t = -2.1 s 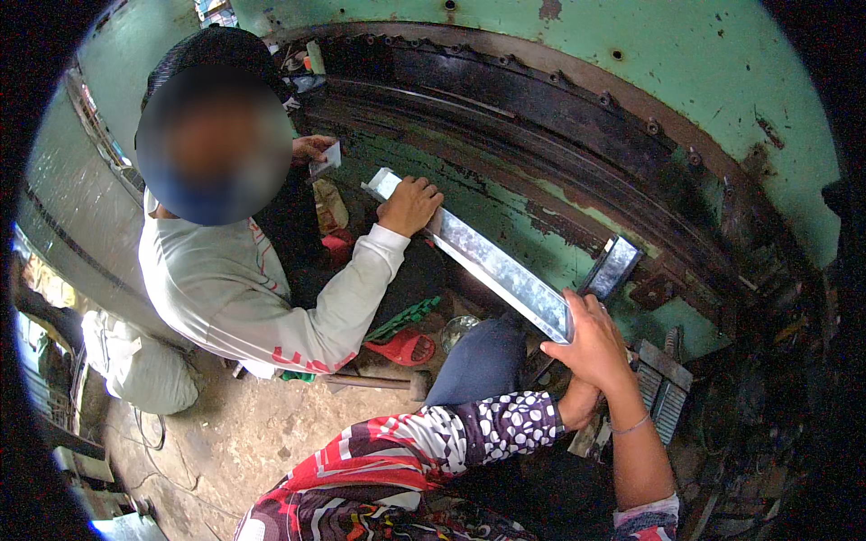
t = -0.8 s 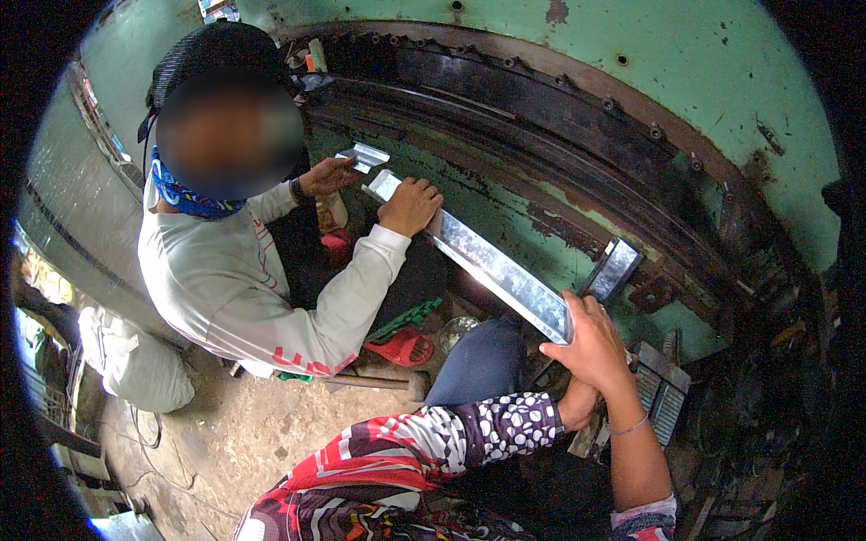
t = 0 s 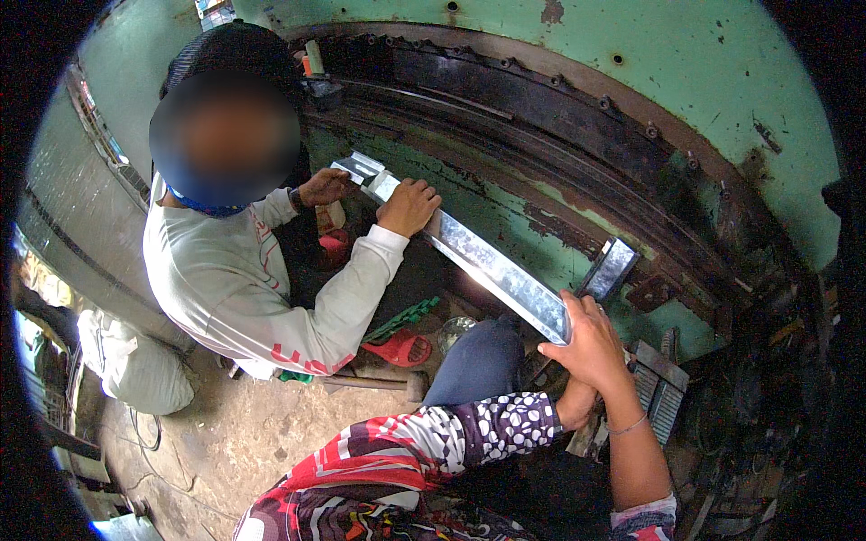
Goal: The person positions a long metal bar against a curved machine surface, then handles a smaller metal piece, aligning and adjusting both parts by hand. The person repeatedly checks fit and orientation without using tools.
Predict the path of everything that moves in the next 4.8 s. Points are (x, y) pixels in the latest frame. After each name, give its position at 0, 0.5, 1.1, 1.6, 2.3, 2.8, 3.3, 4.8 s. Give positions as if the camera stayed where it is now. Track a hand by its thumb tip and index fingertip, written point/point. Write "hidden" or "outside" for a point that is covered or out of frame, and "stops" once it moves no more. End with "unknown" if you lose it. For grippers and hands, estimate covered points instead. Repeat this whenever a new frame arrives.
long shiny metal channel: (483, 260) (484, 260) (483, 263) (484, 263) (484, 263) (483, 264) (481, 263) (513, 239)
right hand: (545, 350)/(568, 292) (548, 349)/(569, 291) (547, 350)/(566, 294) (547, 351)/(567, 293) (546, 350)/(566, 294) (545, 351)/(565, 294) (544, 349)/(564, 291) (605, 349)/(614, 289)

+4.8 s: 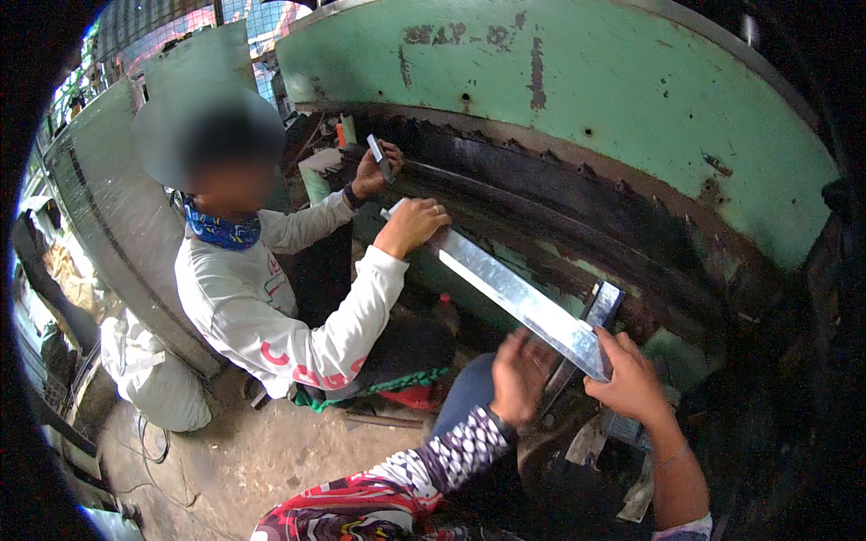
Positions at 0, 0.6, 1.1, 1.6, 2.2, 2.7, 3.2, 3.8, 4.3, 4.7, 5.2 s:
long shiny metal channel: (509, 291) (511, 333) (502, 317) (507, 326) (508, 325) (504, 322) stops
left hand: (533, 347)/(539, 323) (505, 307)/(511, 307) (510, 309)/(520, 310) (518, 317)/(522, 313) (519, 316)/(523, 312) (516, 314)/(521, 309) (515, 317)/(519, 312) (514, 314)/(527, 315) (511, 313)/(525, 315) (513, 315)/(517, 310) (513, 316)/(522, 317)
right hand: (591, 388)/(601, 334) (589, 424)/(602, 372) (586, 428)/(603, 376) (565, 355)/(559, 300) (434, 228)/(489, 257) (451, 249)/(493, 272) (491, 292)/(505, 292) (544, 400)/(574, 346) (553, 404)/(576, 355) stops

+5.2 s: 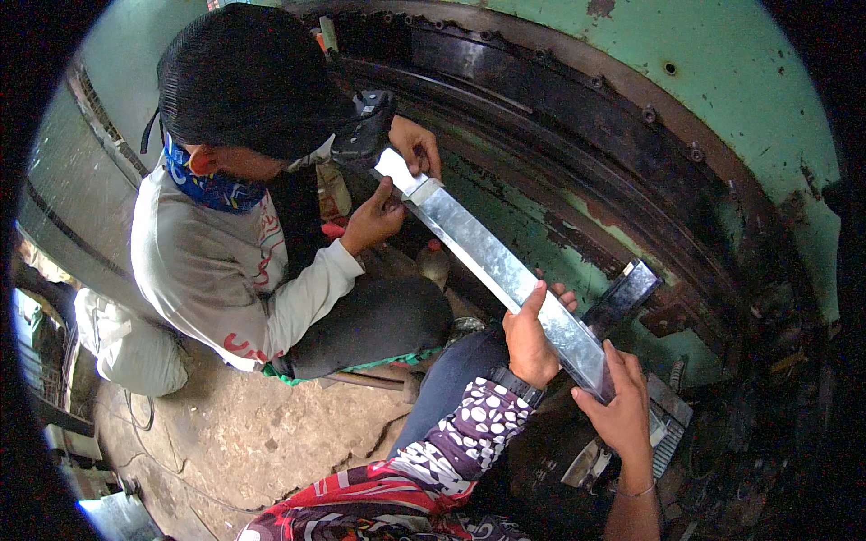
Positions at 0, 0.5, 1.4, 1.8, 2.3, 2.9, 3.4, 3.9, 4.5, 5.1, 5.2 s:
long shiny metal channel: (524, 289) (525, 288) (524, 291) (525, 287) (525, 287) (526, 286) (523, 290) (523, 289) (521, 290) (577, 333) (541, 319)
left hand: (538, 284)/(547, 285) (539, 283)/(548, 284) (539, 285)/(548, 285) (539, 281)/(548, 281) (539, 281)/(547, 283) (539, 282)/(548, 282) (537, 283)/(546, 280) (537, 281)/(541, 274) (536, 284)/(540, 276) (491, 255)/(509, 253) (489, 251)/(503, 249)
right hand: (577, 397)/(610, 341) (577, 397)/(611, 339) (580, 400)/(613, 341) (580, 397)/(615, 338) (580, 398)/(614, 339) (581, 397)/(614, 339) (584, 398)/(614, 341) (582, 396)/(613, 339) (581, 397)/(612, 336) (662, 412)/(693, 385) (682, 443)/(700, 420)

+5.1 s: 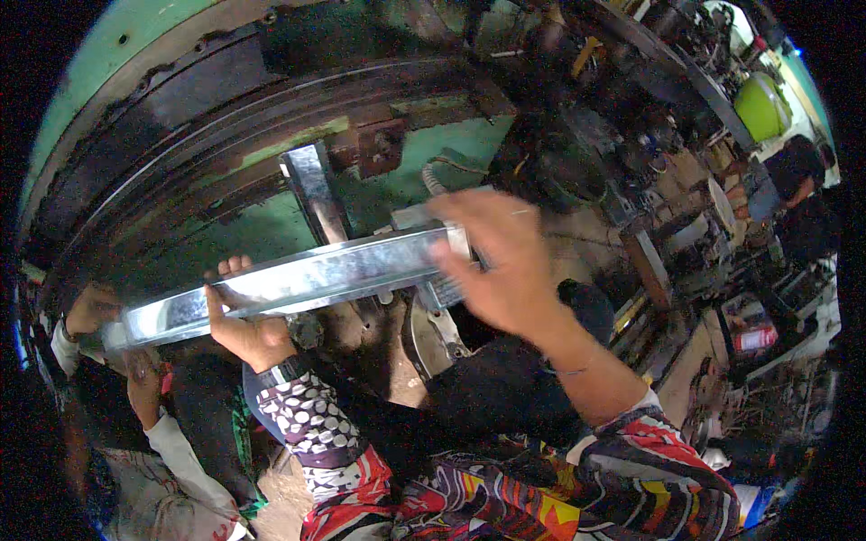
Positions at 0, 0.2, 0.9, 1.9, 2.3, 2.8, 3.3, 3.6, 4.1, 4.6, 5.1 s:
long shiny metal channel: (295, 281) (297, 282) (273, 301) (332, 230) (349, 221) (335, 149) (347, 178) (324, 204) (319, 228) (302, 237) (302, 234)
small bent sheet-metal piece: (112, 334) (112, 334) (112, 334) (112, 334) (112, 334) (112, 334) (130, 292) (136, 127) (301, 139) (260, 161) (232, 202)
left hand: (207, 291)/(219, 272) (206, 289)/(215, 273) (189, 306)/(195, 283) (255, 257)/(236, 272) (438, 229)/(385, 134) (347, 211)/(299, 190) (358, 202)/(310, 179) (344, 204)/(291, 196) (339, 231)/(296, 216) (337, 221)/(257, 210) (354, 228)/(271, 201)
right hand: (443, 259)/(448, 205) (517, 253)/(512, 217) (409, 255)/(405, 227) (588, 128)/(563, 119) (496, 103)/(479, 85) (114, 273)/(124, 220) (137, 305)/(150, 288) (202, 157)/(209, 133) (339, 139)/(336, 120) (302, 152)/(294, 143) (269, 176)/(278, 166)

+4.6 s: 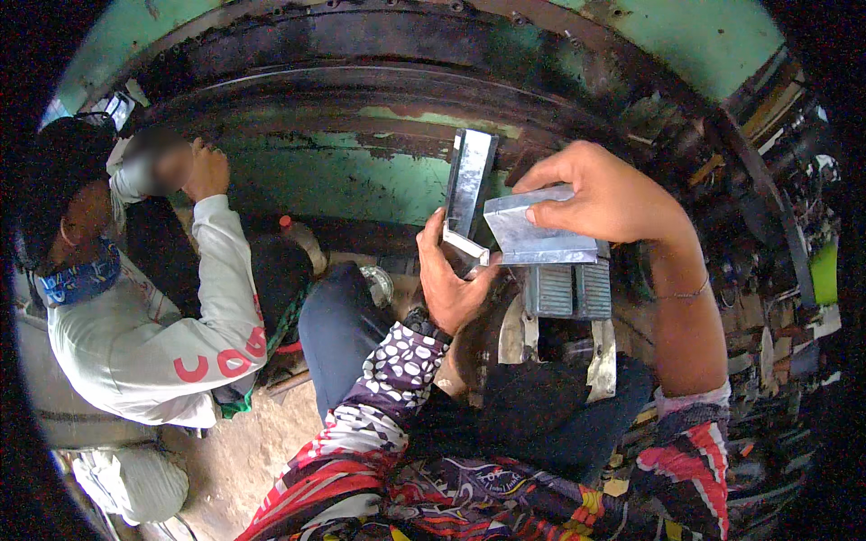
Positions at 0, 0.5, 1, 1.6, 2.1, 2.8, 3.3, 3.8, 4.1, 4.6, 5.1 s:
long shiny metal channel: (463, 257) (472, 259) (465, 257) (481, 249) stops
small bent sheet-metal piece: (539, 227) (507, 239) (495, 226) (496, 201) (494, 204) (502, 203) (500, 204) (505, 202) (508, 201) (515, 207) (517, 206)
left hand: (496, 260)/(437, 212) (517, 280)/(458, 215) (506, 267)/(451, 218) (467, 242)/(442, 207) (459, 238)/(446, 211) (462, 233)/(452, 211) stops
right hand: (539, 218)/(524, 197) (504, 218)/(503, 207) (468, 193)/(458, 157) (499, 245)/(495, 220) (490, 253)/(493, 227) (494, 256)/(497, 233) (490, 258)/(493, 240) (494, 260)/(495, 239) (496, 260)/(501, 244) (497, 265)/(502, 251) (496, 270)/(503, 258)

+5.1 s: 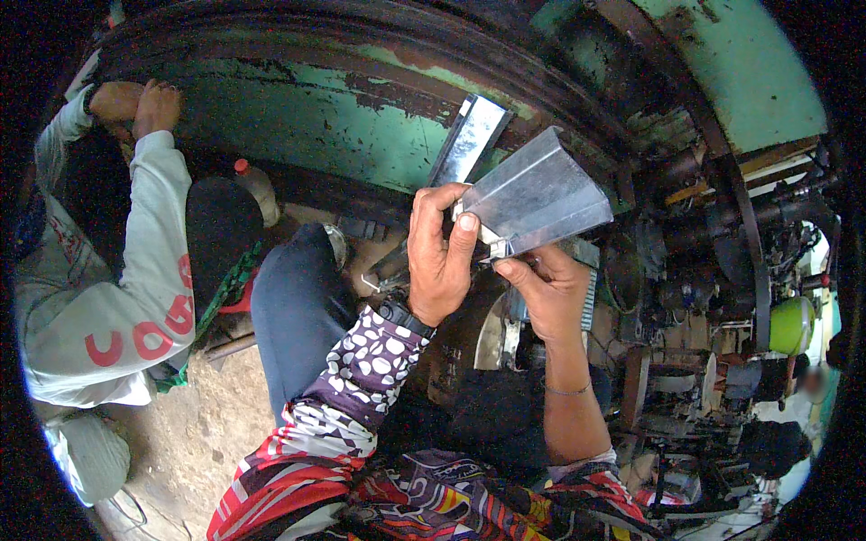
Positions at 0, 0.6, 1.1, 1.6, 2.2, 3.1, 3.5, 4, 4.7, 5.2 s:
long shiny metal channel: (483, 246) (483, 245) (483, 245) (483, 245) (483, 245) (482, 241) (484, 239) (483, 237) (475, 227) (478, 226)
left hand: (472, 215)/(464, 192) (469, 214)/(465, 191) (469, 213)/(465, 189) (470, 213)/(465, 190) (468, 213)/(465, 190) (465, 210)/(463, 188) (468, 212)/(461, 185) (469, 210)/(458, 181) (447, 224)/(451, 202) (448, 222)/(454, 197)
right hand: (496, 265)/(504, 251) (498, 264)/(507, 263) (499, 262)/(506, 257) (494, 270)/(502, 252) (490, 267)/(503, 247) (495, 261)/(500, 250) (495, 256)/(505, 246) (495, 254)/(509, 246) (494, 247)/(508, 240) (497, 247)/(509, 241)

